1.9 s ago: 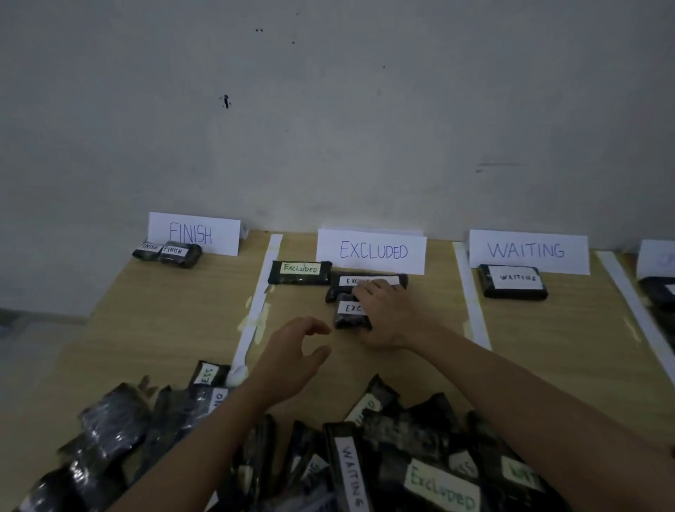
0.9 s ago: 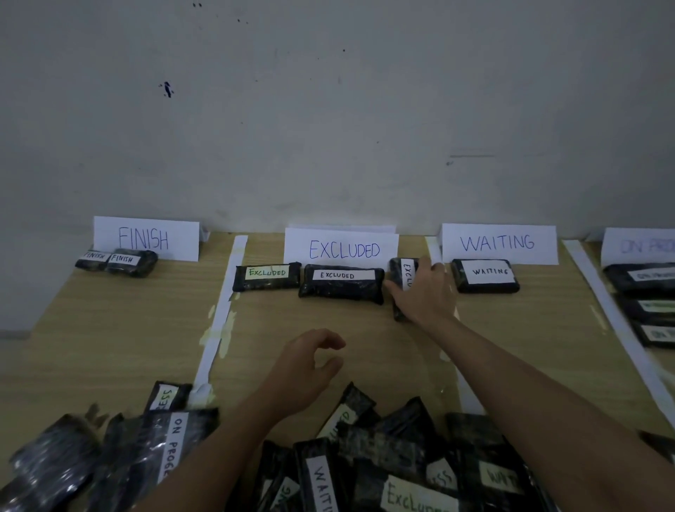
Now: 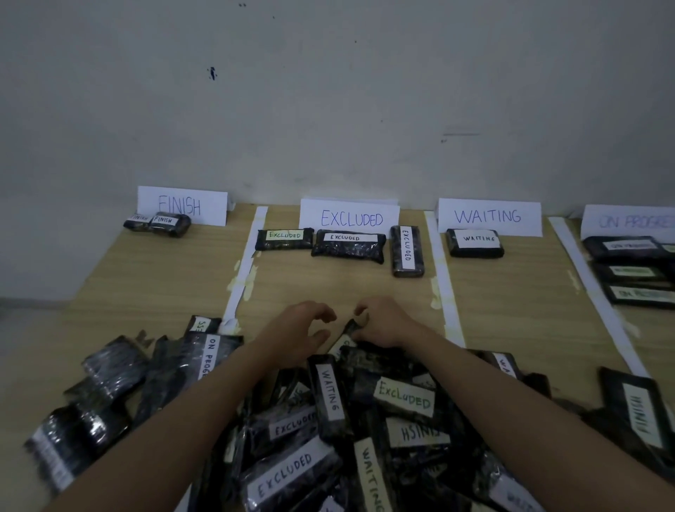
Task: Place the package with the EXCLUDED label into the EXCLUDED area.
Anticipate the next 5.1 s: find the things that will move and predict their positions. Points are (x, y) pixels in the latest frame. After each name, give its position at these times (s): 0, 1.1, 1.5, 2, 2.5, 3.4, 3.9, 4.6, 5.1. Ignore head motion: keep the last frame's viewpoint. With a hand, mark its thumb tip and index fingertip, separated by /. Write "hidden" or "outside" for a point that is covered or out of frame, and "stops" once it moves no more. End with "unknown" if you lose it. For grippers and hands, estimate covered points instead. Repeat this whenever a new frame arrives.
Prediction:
black package, yellow EXCLUDED label: (345, 341) (352, 295) (291, 283) (278, 262) stops
slim black package, white WAITING label: (329, 394) (329, 394) (329, 394) (329, 394) (313, 366) (311, 288) (508, 285) (533, 244) (542, 245)
left hand: (330, 325)/(335, 310) (318, 289)/(328, 293) (248, 302)/(247, 287) (238, 312)/(243, 295) (274, 332)/(279, 313) (303, 277)/(300, 278) (485, 287)/(475, 277) (547, 306)/(543, 281) (585, 344)/(579, 319)
right hand: (349, 335)/(355, 312) (353, 324)/(359, 280) (292, 293)/(294, 264) (280, 277)/(281, 245) (296, 342)/(313, 324) (311, 299)/(318, 273) (494, 306)/(499, 274) (548, 254)/(533, 231) (609, 359)/(586, 339)

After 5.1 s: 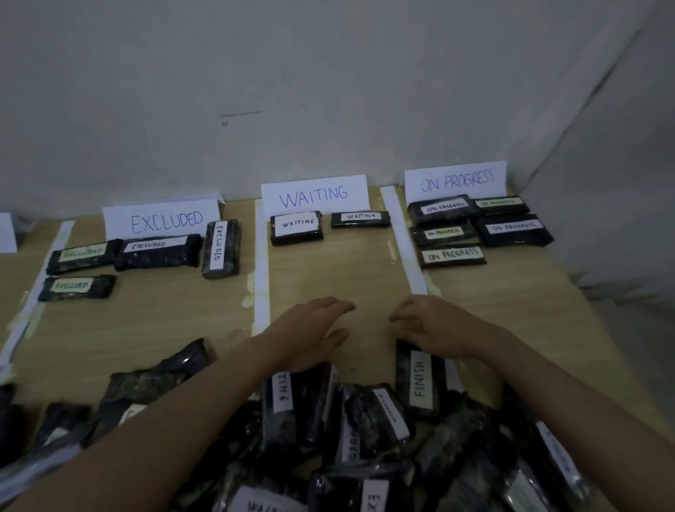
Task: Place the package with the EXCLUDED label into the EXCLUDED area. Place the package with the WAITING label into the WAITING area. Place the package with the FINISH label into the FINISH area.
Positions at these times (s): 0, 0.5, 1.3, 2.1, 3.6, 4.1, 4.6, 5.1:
wide black package, yellow FINISH label: (420, 378) (420, 332) (163, 361) outside outside stops
squarish gray-black package, white ON PROGRESS label: outside outside outside outside outside outside (132, 330) (479, 294)
left hand: (353, 325)/(360, 297) (383, 338)/(386, 312) (125, 361)/(131, 348) outside outside outside (117, 299)/(130, 307) (399, 304)/(402, 290)
right hand: (394, 330)/(384, 312) (425, 312)/(425, 295) (203, 398)/(169, 336) outside outside outside (152, 366)/(156, 301) (474, 314)/(482, 264)

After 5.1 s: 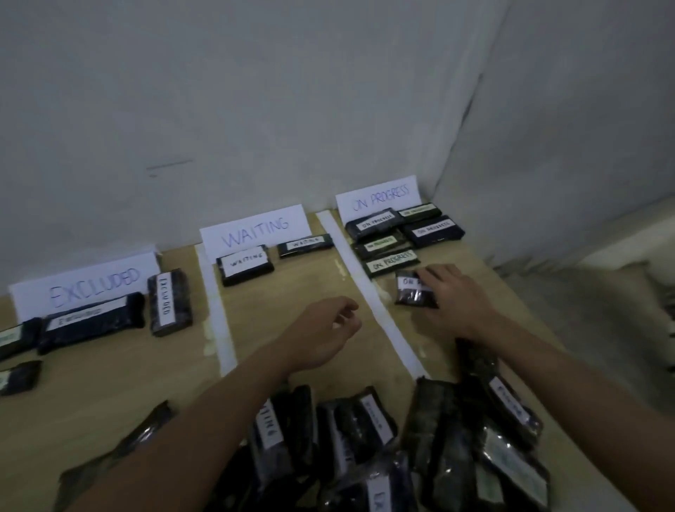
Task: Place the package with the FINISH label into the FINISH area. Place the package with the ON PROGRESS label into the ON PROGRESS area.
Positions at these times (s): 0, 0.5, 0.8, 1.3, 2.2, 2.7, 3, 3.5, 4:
squarish gray-black package, white ON PROGRESS label: (421, 288) (445, 259) stops
small black package, white FINISH label: (477, 357) (477, 357) (477, 357) (415, 316) (308, 350) outside outside outside outside
left hand: (360, 312)/(359, 299) (433, 317)/(431, 304) (422, 339)/(421, 327) (423, 336)/(397, 300) (298, 351)/(300, 296) outside outside outside outside
right hand: (421, 306)/(418, 263) (450, 277)/(438, 240) (455, 330)/(462, 325) (422, 304)/(422, 291) (308, 338)/(300, 307) (22, 400)/(15, 381) outside outside outside

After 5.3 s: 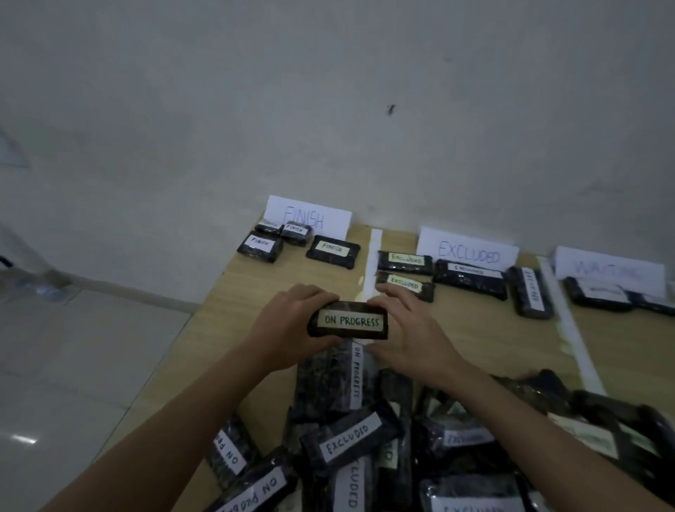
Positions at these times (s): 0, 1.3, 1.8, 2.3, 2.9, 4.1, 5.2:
black package, yellow ON PROGRESS label: (349, 320) outside outside outside stops
slim black package, white FINISH label: outside outside outside outside outside (477, 338) (304, 266)
left hand: (343, 341)/(337, 300) outside outside outside outside (437, 337)/(429, 332) (275, 335)/(275, 322)
right hand: (366, 346)/(366, 305) outside outside outside outside (478, 359)/(469, 319) (292, 321)/(291, 314)

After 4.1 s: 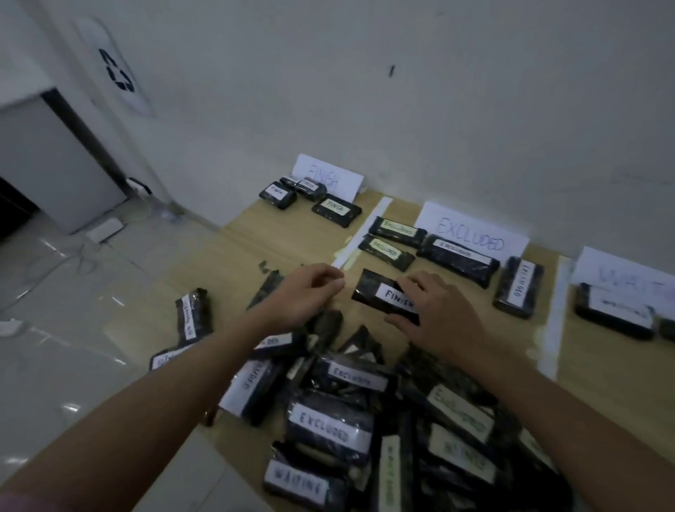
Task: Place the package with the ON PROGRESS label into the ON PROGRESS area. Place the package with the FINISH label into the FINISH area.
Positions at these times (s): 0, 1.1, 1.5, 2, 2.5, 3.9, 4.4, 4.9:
slim black package, white FINISH label: (391, 296) (308, 217) stops
black package, green-lettered ON PROGRESS label: hidden (261, 295) (251, 274) (271, 230) (321, 243) outside outside outside
left hand: (343, 280)/(346, 278) (250, 260)/(259, 252) (251, 255)/(262, 257) (265, 255)/(267, 217) (313, 272)/(307, 226) outside outside outside
right hand: (386, 315)/(397, 281) (261, 251)/(271, 249) (263, 263)/(263, 253) (293, 240)/(287, 215) (327, 236)/(342, 242) outside outside outside

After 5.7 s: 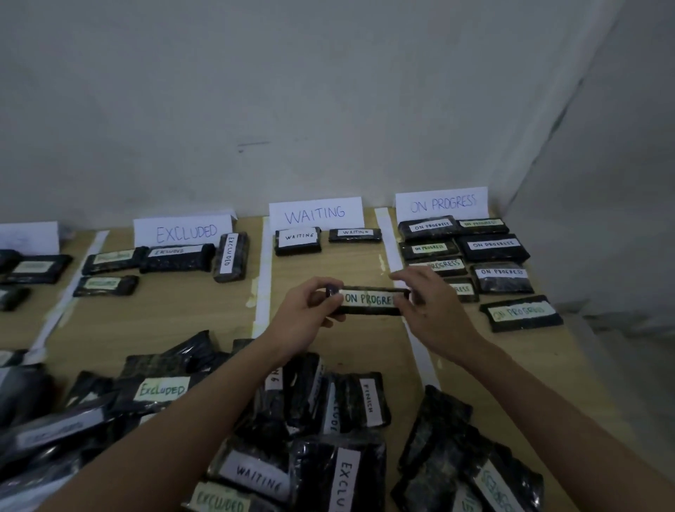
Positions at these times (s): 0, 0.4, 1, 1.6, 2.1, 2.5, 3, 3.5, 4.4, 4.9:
slim black package, yellow ON PROGRESS label: (368, 300) (382, 324) (457, 321) (460, 320) (460, 320) (460, 320) (460, 320) hidden hidden hidden
glossy black package, yellow FINISH label: (435, 424) (435, 424) (435, 424) (424, 392) (408, 311) (338, 290) (225, 327) outside outside outside
left hand: (340, 293)/(344, 284) (365, 321)/(357, 305) (397, 346)/(397, 321) (390, 351)/(391, 329) (399, 339)/(388, 291) (333, 309)/(319, 257) (233, 325)/(235, 275) outside outside outside
right hand: (395, 291)/(390, 277) (395, 352)/(387, 319) (441, 360)/(426, 330) (414, 377)/(418, 350) (414, 332)/(415, 316) (367, 323)/(365, 300) (241, 302)/(236, 304) (51, 286)/(54, 263) outside outside

